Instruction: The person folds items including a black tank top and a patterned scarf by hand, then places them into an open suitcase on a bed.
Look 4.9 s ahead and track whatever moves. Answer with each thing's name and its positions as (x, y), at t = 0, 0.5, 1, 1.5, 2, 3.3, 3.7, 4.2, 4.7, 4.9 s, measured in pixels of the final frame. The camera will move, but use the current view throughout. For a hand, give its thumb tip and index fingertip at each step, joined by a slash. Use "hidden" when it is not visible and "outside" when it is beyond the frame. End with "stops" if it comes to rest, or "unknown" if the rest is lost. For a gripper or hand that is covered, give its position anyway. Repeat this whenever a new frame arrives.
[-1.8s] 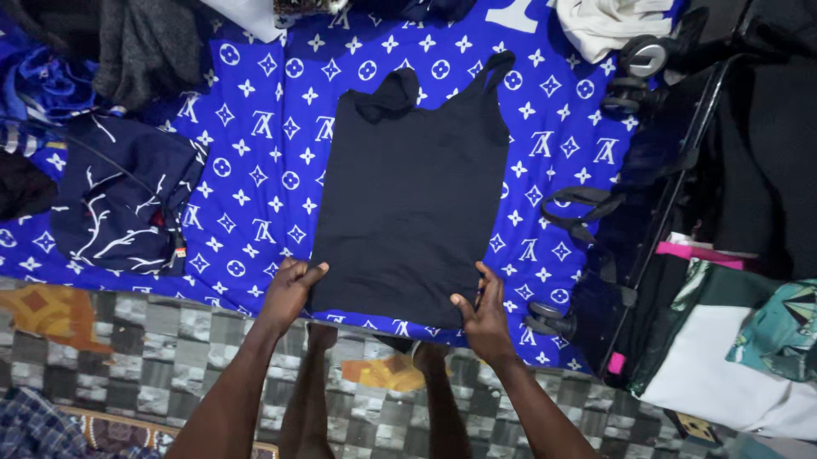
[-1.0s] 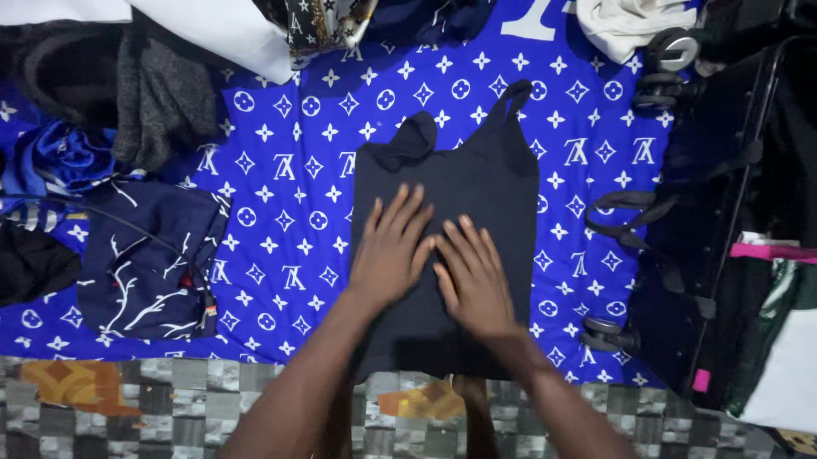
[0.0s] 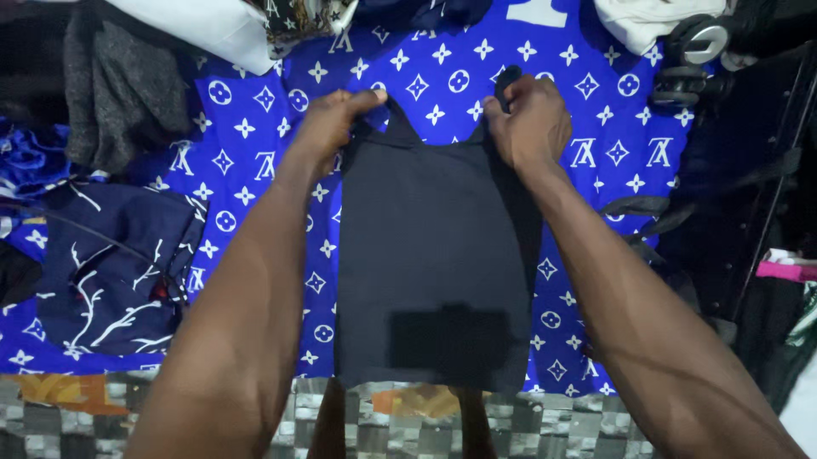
black tank top: (437, 249) (433, 252) (432, 250) (432, 238) (434, 237) (435, 243) (439, 238) (440, 241) (438, 258) (438, 293)
left hand: (377, 94)/(367, 109) (373, 86)/(367, 107) (376, 86)/(370, 110) (375, 85)/(369, 107) (350, 68)/(357, 89) (416, 160)/(392, 109) (414, 165)/(386, 111) (377, 316)/(331, 293) (363, 371)/(361, 372) (349, 389)/(357, 396)
right hand: (489, 98)/(512, 93) (520, 101)/(520, 108) (501, 106)/(489, 78) (533, 76)/(550, 46) (506, 100)/(524, 60) (509, 82)/(531, 69) (455, 237)/(477, 198) (491, 330)/(513, 301) (489, 396)/(488, 376) (504, 419)/(500, 400)

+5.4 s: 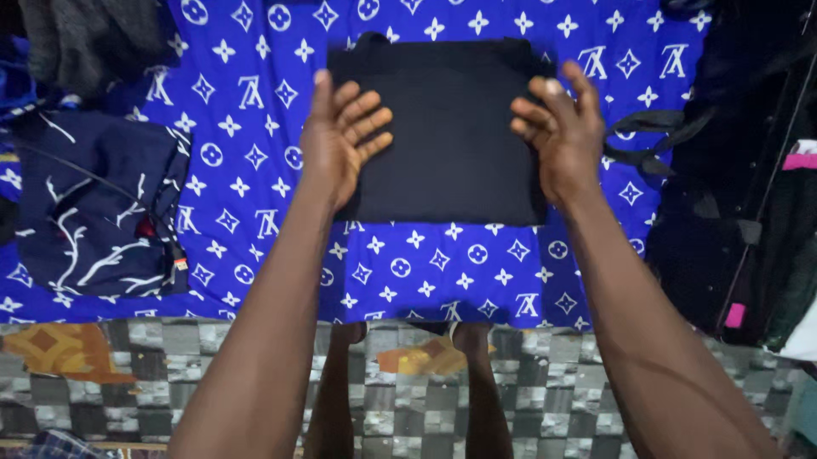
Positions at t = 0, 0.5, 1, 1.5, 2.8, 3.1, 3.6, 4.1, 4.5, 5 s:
black tank top: (442, 133) (445, 126) (446, 122) (441, 161) (401, 218) (406, 212) (424, 231) (633, 325) outside outside
left hand: (343, 89)/(366, 93) (431, 152)/(406, 105) (457, 131)/(446, 25) (440, 127)/(445, 112) (335, 196)/(330, 202) (332, 185)/(323, 198) (348, 225)/(327, 231) (513, 273)/(520, 265) outside unknown
right hand: (552, 92)/(561, 71) (495, 143)/(525, 105) (493, 218)/(513, 218) (509, 183)/(507, 166) (458, 250)/(460, 263) (462, 239)/(483, 244) (487, 245)/(487, 236) (779, 395)/(768, 339) outside outside

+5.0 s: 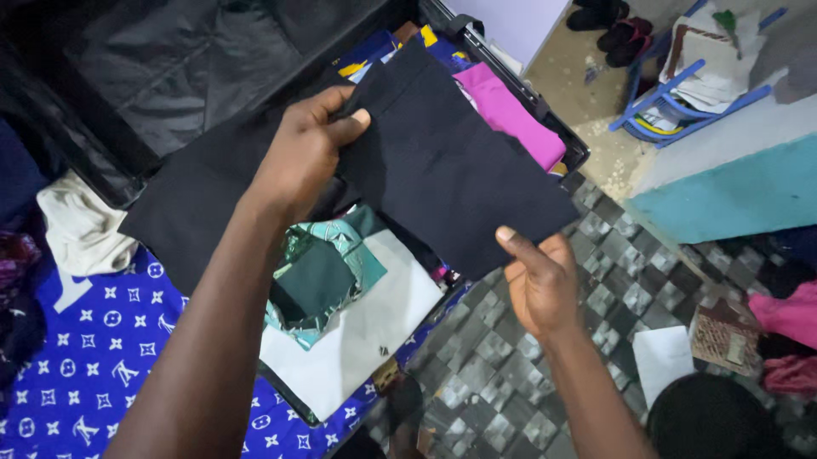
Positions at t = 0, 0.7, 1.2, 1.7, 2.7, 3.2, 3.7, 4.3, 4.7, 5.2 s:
black tank top: (449, 163) (371, 82) (377, 43) stops
small black cloth cap: outside outside outside outside (329, 410) (354, 392) outside outside hidden outside
left hand: (365, 116)/(381, 103) (366, 131)/(339, 81) (351, 132)/(329, 113) outside/(147, 446) (265, 445)/(221, 412) (273, 427)/(230, 402) outside unknown
right hand: (507, 231)/(513, 210) (404, 65)/(413, 35) (393, 90)/(403, 65) (344, 315)/(341, 301) outside/(320, 447) (355, 444)/(356, 421) outside outside unknown

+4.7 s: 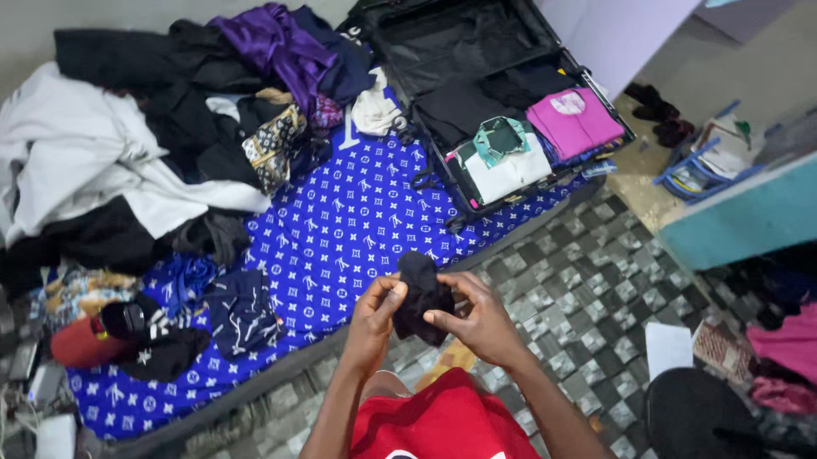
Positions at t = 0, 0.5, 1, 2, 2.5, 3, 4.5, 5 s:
small black cloth cap: (421, 298) (491, 305) (587, 291) (652, 216) (620, 131) (602, 78) (567, 61) hidden
left hand: (399, 290)/(406, 292) (465, 283)/(456, 281) (553, 256)/(551, 256) (624, 185)/(631, 201) (601, 114)/(593, 113) (579, 81)/(569, 87) outside outside/(810, 65)
right hand: (433, 313)/(438, 283) (519, 271)/(508, 278) (611, 255)/(604, 249) (658, 211)/(636, 197) (639, 153)/(625, 154) (620, 80)/(619, 74) (555, 102)/(546, 89) (571, 147)/(554, 147)

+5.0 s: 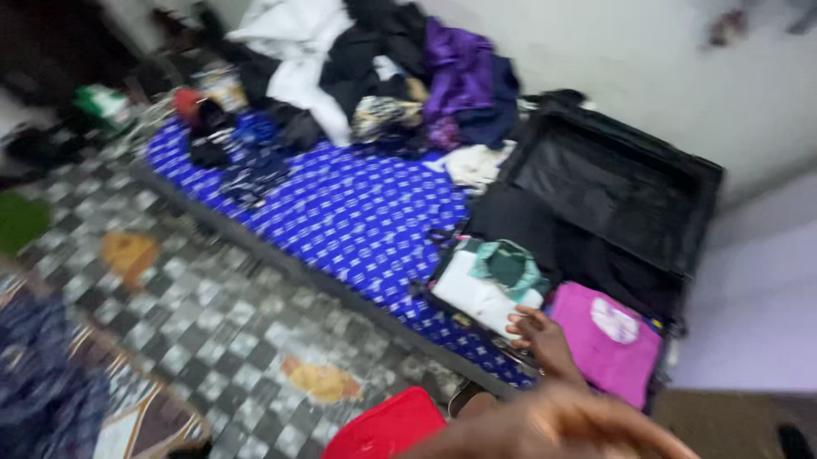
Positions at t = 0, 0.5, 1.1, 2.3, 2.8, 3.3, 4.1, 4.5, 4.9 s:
black, white and gold patterned scarf: (387, 119) (387, 119) (387, 119) (387, 119) (391, 123) (346, 143) (305, 114) (312, 143) (282, 112)
left hand: (573, 411)/(607, 408) (244, 208)/(268, 202) (209, 106)/(228, 107) (347, 80)/(354, 92) (366, 115)/(373, 118) (304, 138)/(318, 148) (287, 84)/(295, 107) (244, 69)/(264, 91) (206, 47)/(228, 52)
right hand: (520, 319)/(518, 308) (438, 209)/(426, 201) (389, 130)/(386, 128) (377, 71)/(383, 75) (360, 102)/(365, 107) (344, 109)/(342, 112) (310, 108)/(319, 112) (360, 147)/(357, 148) (327, 96)/(324, 91)

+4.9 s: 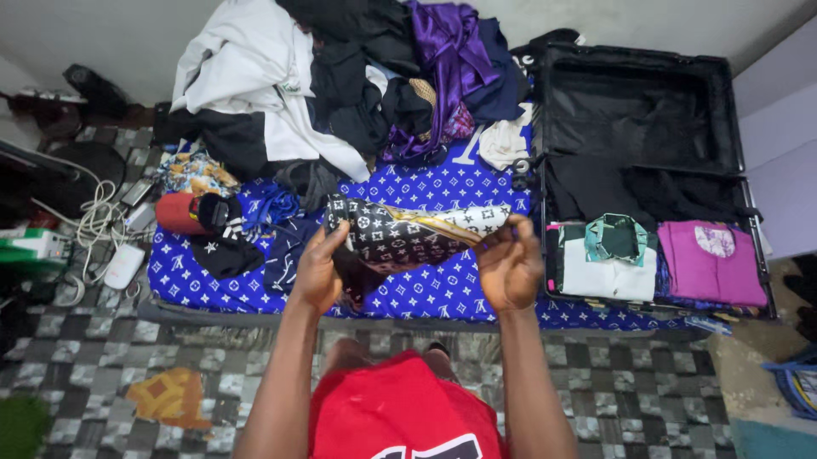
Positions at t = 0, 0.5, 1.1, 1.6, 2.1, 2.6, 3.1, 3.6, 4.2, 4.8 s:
black, white and gold patterned scarf: (411, 237) (337, 301) (332, 314) (357, 328) (386, 287) (406, 301) (424, 279) (405, 286) (401, 299) (411, 300)
left hand: (343, 225)/(357, 214) (269, 279)/(286, 262) (274, 305)/(272, 255) (294, 286)/(302, 250) (360, 280)/(366, 248) (323, 255)/(324, 229) (262, 226)/(265, 203) (262, 240)/(260, 217) (271, 265)/(279, 266) (318, 261)/(314, 227)
right hand: (529, 226)/(511, 218) (421, 303)/(422, 289) (364, 331)/(407, 281) (405, 320)/(419, 284) (408, 302)/(424, 289) (494, 272)/(489, 265) (577, 283)/(558, 265) (529, 293)/(534, 273) (524, 292)/(530, 271) (502, 312)/(514, 296)

